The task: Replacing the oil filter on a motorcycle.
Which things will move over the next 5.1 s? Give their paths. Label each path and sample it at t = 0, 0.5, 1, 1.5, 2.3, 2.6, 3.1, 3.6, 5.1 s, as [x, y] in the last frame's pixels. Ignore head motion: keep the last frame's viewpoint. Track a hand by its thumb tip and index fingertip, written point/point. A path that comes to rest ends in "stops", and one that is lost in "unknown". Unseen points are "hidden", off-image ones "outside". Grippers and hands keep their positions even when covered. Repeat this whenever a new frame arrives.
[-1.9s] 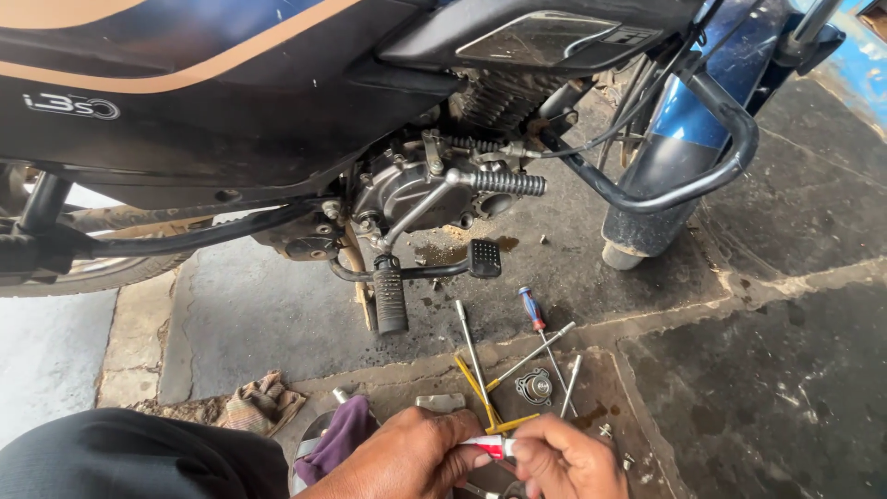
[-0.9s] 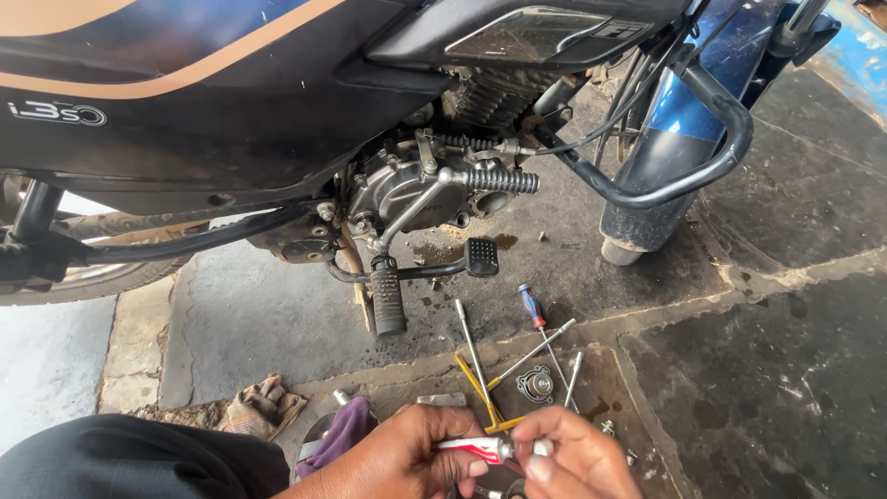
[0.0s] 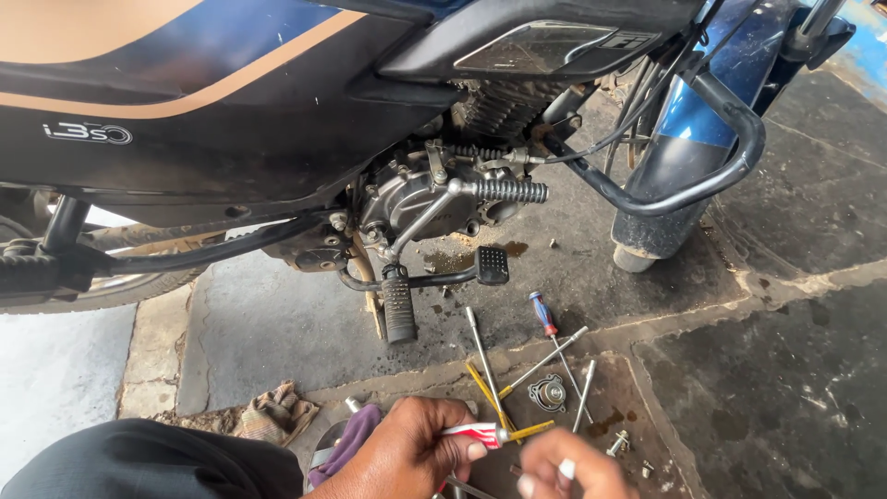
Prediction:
red and white sealant tube: [475, 434] [471, 430] [470, 432] [468, 430] [470, 430] [470, 431] [477, 433] [487, 454] [472, 425]
small white tube cap: [567, 470] [546, 463] [544, 466] [542, 466] [543, 469] [543, 469] [559, 429] [522, 459] [494, 422]
left hand: [485, 449]/[476, 462] [478, 444]/[467, 451] [473, 444]/[456, 448] [471, 442]/[456, 448] [473, 441]/[460, 444] [470, 443]/[459, 445] [483, 445]/[474, 464] [489, 469]/[486, 465] [472, 438]/[470, 437]
right hand: [530, 488]/[536, 467] [521, 482]/[510, 426] [519, 488]/[503, 430] [518, 490]/[504, 430] [522, 491]/[504, 431] [530, 490]/[504, 433] [554, 434]/[544, 393] [523, 469]/[523, 410] [500, 423]/[501, 395]

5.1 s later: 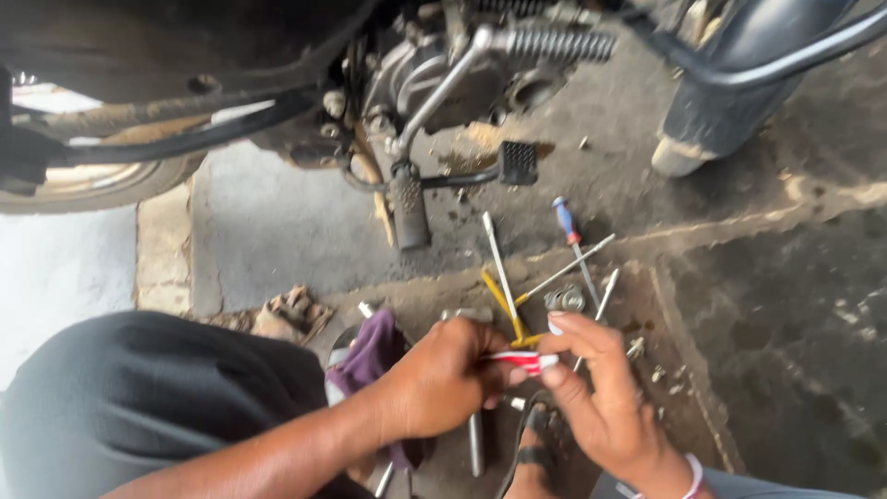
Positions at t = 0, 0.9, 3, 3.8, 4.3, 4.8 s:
red and white sealant tube: [516, 360] [542, 390] stops
small white tube cap: [547, 362] [566, 380] hidden hidden hidden hidden
oil filter with metal cover and spring: [565, 301] [565, 301] [544, 376] [533, 403] [529, 388] [528, 383]
left hand: [515, 374]/[511, 372] [471, 336]/[495, 285] [449, 355]/[544, 347] [475, 348]/[545, 376] [470, 332]/[533, 353] [471, 326]/[534, 350]
right hand: [552, 361]/[556, 330] [566, 361]/[593, 340] unknown

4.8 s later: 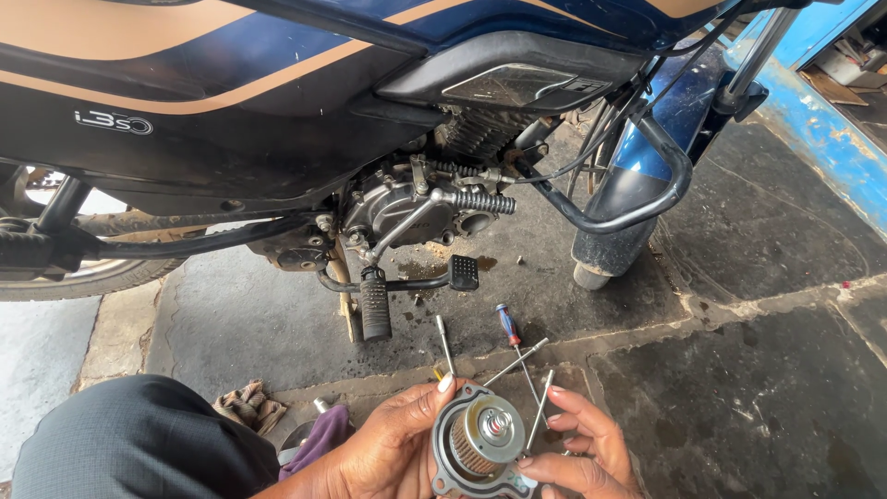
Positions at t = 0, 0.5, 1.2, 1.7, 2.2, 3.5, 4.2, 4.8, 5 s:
oil filter with metal cover and spring: [484, 439] [491, 434] [502, 430] [510, 425] [519, 417] [522, 410] [520, 453] [493, 465] [484, 469]
left hand: [446, 380]/[487, 398] [443, 380]/[490, 398] [446, 384]/[485, 390] [456, 392]/[483, 388] [467, 407]/[478, 382] [479, 432]/[471, 388] [486, 425]/[517, 435] unknown
right hand: [534, 490]/[527, 465] [544, 482]/[540, 456] [551, 470]/[546, 438] [536, 478]/[542, 444] [542, 491]/[535, 452] [608, 472]/[644, 433] [542, 447]/[539, 408] [529, 447]/[528, 412] [532, 455]/[537, 376]

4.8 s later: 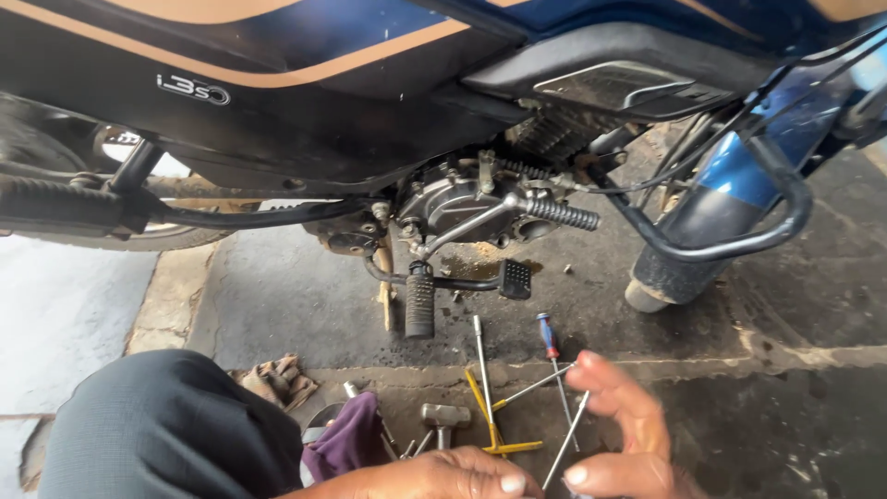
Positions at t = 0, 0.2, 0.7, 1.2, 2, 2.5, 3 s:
oil filter with metal cover and spring: outside outside outside outside outside [509, 497] [514, 490]
right hand: outside/[568, 465] outside/[575, 412] outside outside outside/[603, 472] outside/[580, 479] outside

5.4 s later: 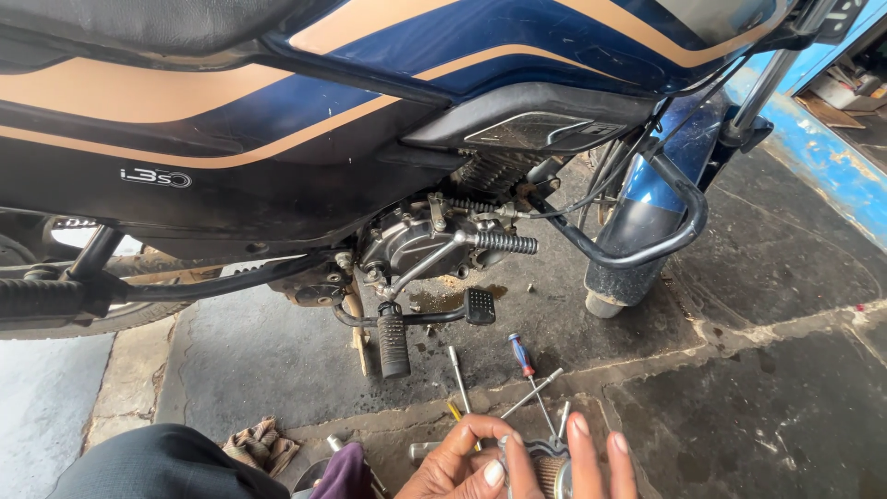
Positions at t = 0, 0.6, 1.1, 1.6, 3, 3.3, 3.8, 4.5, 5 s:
oil filter with metal cover and spring: [546, 474] [529, 492] [507, 498] [513, 482] [481, 368] [510, 399] [535, 399] [584, 397] [555, 332]
left hand: [496, 462]/[514, 437] [477, 446]/[509, 442] [465, 436]/[503, 448] [468, 427]/[504, 440] [427, 367]/[445, 345] [455, 402]/[453, 379] unknown

